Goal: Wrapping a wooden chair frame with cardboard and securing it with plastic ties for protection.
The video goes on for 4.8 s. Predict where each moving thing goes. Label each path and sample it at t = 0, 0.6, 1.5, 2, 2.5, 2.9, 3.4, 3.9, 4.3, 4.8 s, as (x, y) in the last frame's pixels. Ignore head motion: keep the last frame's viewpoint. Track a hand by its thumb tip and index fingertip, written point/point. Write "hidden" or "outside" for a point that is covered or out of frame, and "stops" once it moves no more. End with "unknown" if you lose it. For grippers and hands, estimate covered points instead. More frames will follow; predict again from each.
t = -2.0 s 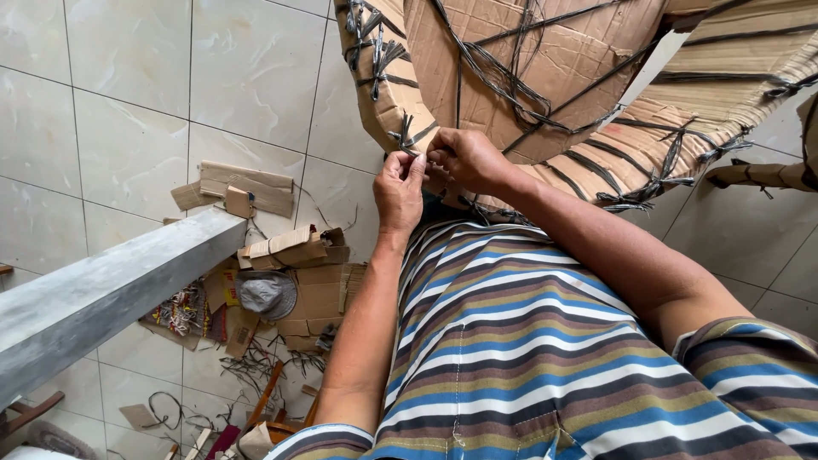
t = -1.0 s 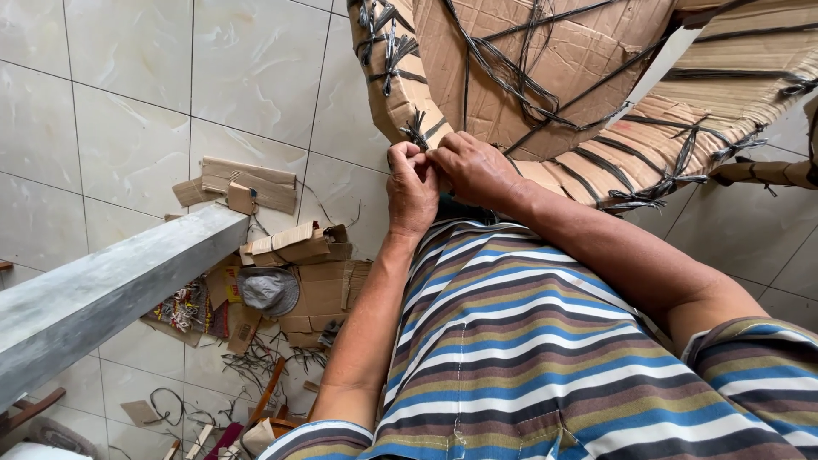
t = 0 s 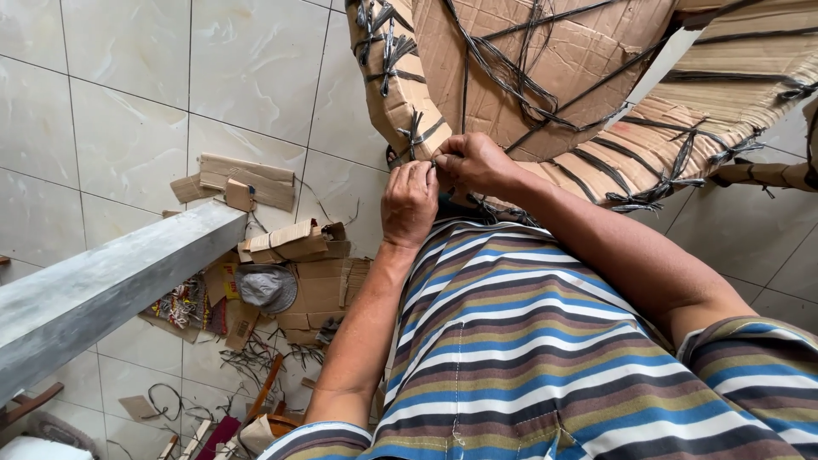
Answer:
black plastic tie strand: (498, 69) (498, 69) (498, 69) (498, 69) (489, 57) (498, 73) (499, 61) outside (489, 78) (485, 174)
left hand: (431, 169)/(430, 167) (418, 169)/(409, 160) (396, 93)/(352, 75) (400, 89)/(358, 70) (398, 84)/(355, 71) (399, 77)/(356, 65) (399, 80)/(355, 68) (399, 86)/(358, 66) (447, 90)/(388, 78) (472, 130)/(458, 117)
right hand: (432, 167)/(431, 171) (458, 148)/(459, 154) (468, 135)/(468, 125) (455, 120)/(467, 105) (511, 75)/(505, 73) (537, 112)/(547, 108) (546, 78)/(547, 80) (504, 49)/(489, 53) (517, 102)/(506, 116) (516, 181)/(508, 185)

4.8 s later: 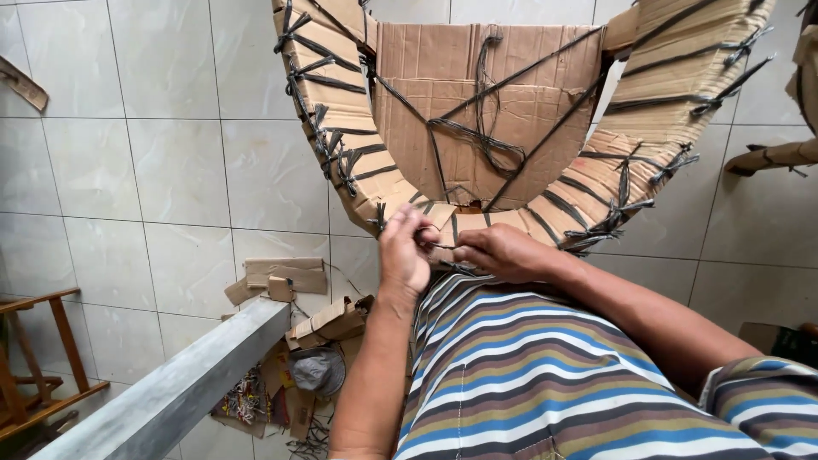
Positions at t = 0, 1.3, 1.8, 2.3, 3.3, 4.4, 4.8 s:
black plastic tie strand: (442, 245) (520, 232) (495, 209) (432, 238) (471, 303) (680, 202) (574, 139)
left hand: (416, 214)/(405, 206) (263, 242)/(286, 239) (360, 233)/(345, 214) (468, 288)/(470, 278) (427, 285)/(436, 289) (570, 172)/(565, 173) (586, 136)/(572, 144)
right hand: (457, 251)/(454, 254) (756, 175)/(746, 210) (638, 195)/(636, 209) (474, 262)/(483, 270) (513, 330)/(497, 329) (687, 177)/(682, 175) (616, 161)/(599, 168)

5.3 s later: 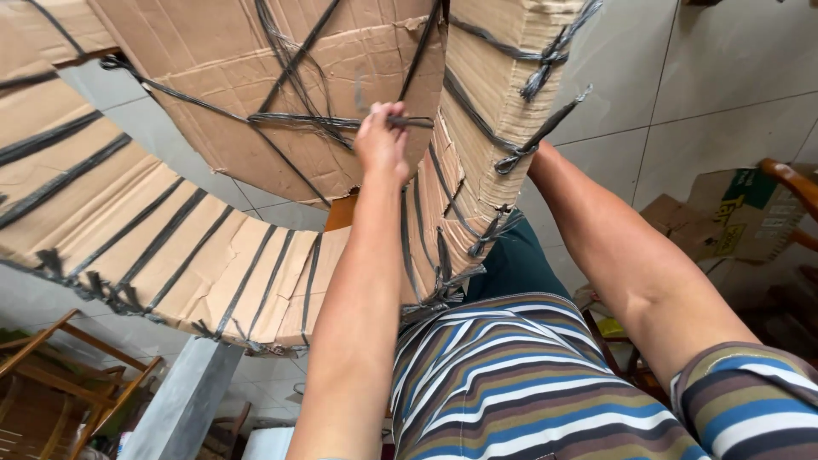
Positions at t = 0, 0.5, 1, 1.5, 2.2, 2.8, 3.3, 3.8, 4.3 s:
black plastic tie strand: (415, 123) (437, 177) (506, 226) (533, 206) (516, 221) (516, 235) (508, 218) (493, 233) (502, 222)
left hand: (384, 104)/(393, 104) (360, 198)/(382, 197) (508, 246)/(512, 240) (548, 236)/(543, 231) (510, 215)/(513, 213) (516, 227)/(524, 220) (505, 190)/(499, 196) (484, 211)/(483, 194) (497, 217)/(490, 209)
right hand: (496, 130)/(492, 143) (543, 180)/(533, 199) (527, 224)/(532, 224) (518, 211)/(520, 223) (529, 220)/(533, 230) (514, 251)/(535, 254) (508, 245)/(518, 235) (506, 240)/(499, 239) (512, 229)/(509, 228)

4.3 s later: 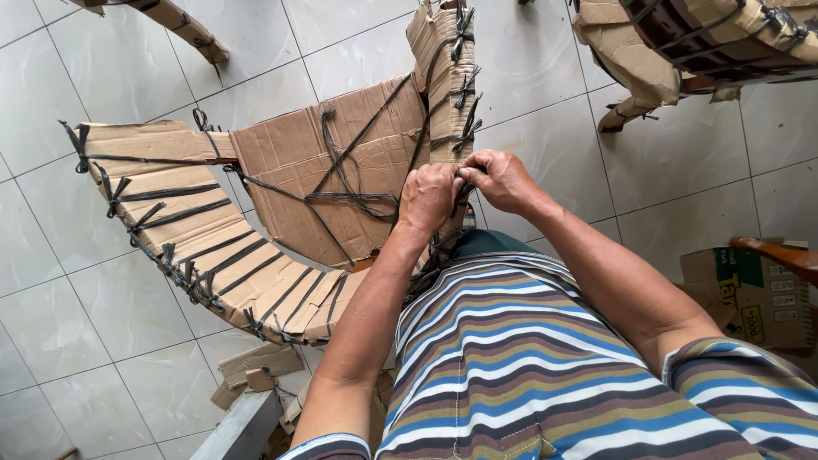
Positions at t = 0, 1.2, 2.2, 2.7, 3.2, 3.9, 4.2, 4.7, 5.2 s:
black plastic tie strand: (460, 176) (467, 158) (441, 151) (449, 147) (457, 161) (456, 162) (455, 161) (460, 170) (463, 178)
left hand: (459, 180)/(454, 176) (470, 174)/(471, 171) (452, 163)/(443, 156) (459, 175)/(442, 151) (453, 177)/(447, 152) (458, 178)/(456, 173) (458, 175)/(455, 176) (454, 182)/(451, 182) (447, 191)/(445, 187)
right hand: (463, 171)/(462, 173) (474, 145)/(468, 153) (459, 167)/(462, 167) (459, 163)/(461, 164) (461, 170)/(463, 171) (463, 168)/(464, 171) (462, 169)/(464, 170) (466, 163)/(472, 170) (474, 163)/(481, 170)

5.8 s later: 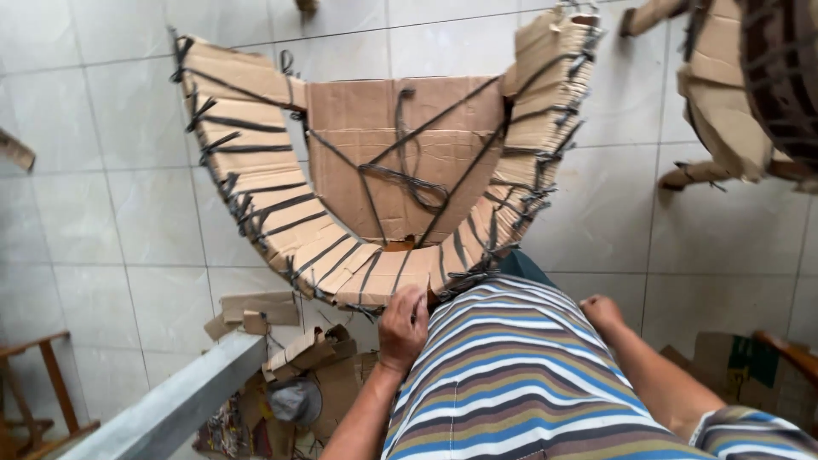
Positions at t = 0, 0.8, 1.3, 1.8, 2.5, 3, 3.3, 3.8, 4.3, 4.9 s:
cardboard-wrapped wooden chair: (390, 179) (350, 217) (367, 205) (352, 204) (380, 179) (111, 143) (95, 111) (109, 11) (211, 11) outside
left hand: (421, 301)/(423, 292) (353, 420)/(356, 413) (342, 416)/(345, 409) (266, 321)/(269, 316) (181, 302)/(192, 305) (115, 229)/(119, 228) (45, 156)/(55, 154) (84, 85)/(93, 88) outside outside
right hand: (579, 301)/(580, 306) (492, 243)/(528, 240) (506, 228)/(540, 236) (498, 242)/(525, 247) (500, 230)/(507, 230) (148, 113)/(188, 103) (159, 116)/(194, 103) (195, 117)/(221, 112) (230, 162)/(262, 137) (215, 28)/(242, 39)

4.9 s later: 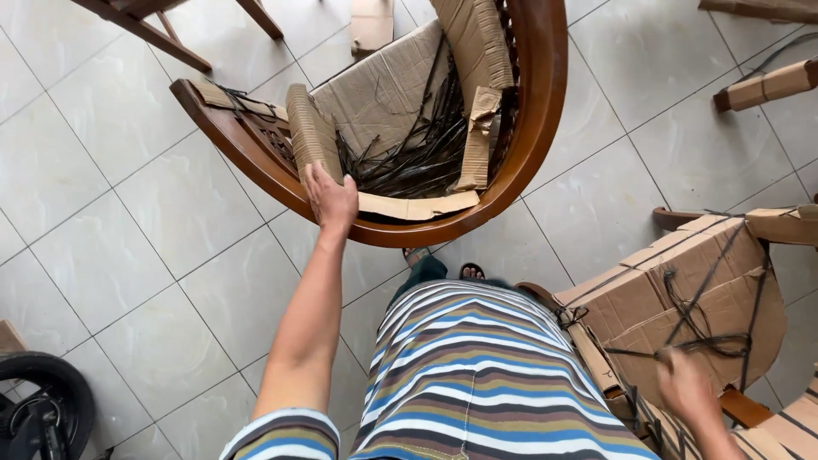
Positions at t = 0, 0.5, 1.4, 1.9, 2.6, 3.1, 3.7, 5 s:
long creased cardboard sheet: (409, 206) (395, 211) (379, 182) (352, 219) (359, 207) (381, 210) (388, 214) (430, 188)
left hand: (349, 179)/(320, 162) (333, 167)/(296, 156) (254, 127)/(246, 134) (253, 198)/(244, 206) (421, 188)/(397, 174) (443, 194)/(422, 167) (450, 202)/(437, 169) (462, 207)/(444, 199)
right hand: (654, 371)/(660, 360) (431, 213)/(423, 185) (418, 179)/(411, 174) (374, 243)/(362, 233) (409, 219)/(398, 219) (413, 80)/(435, 95) (390, 77)/(416, 83) (549, 5)/outside

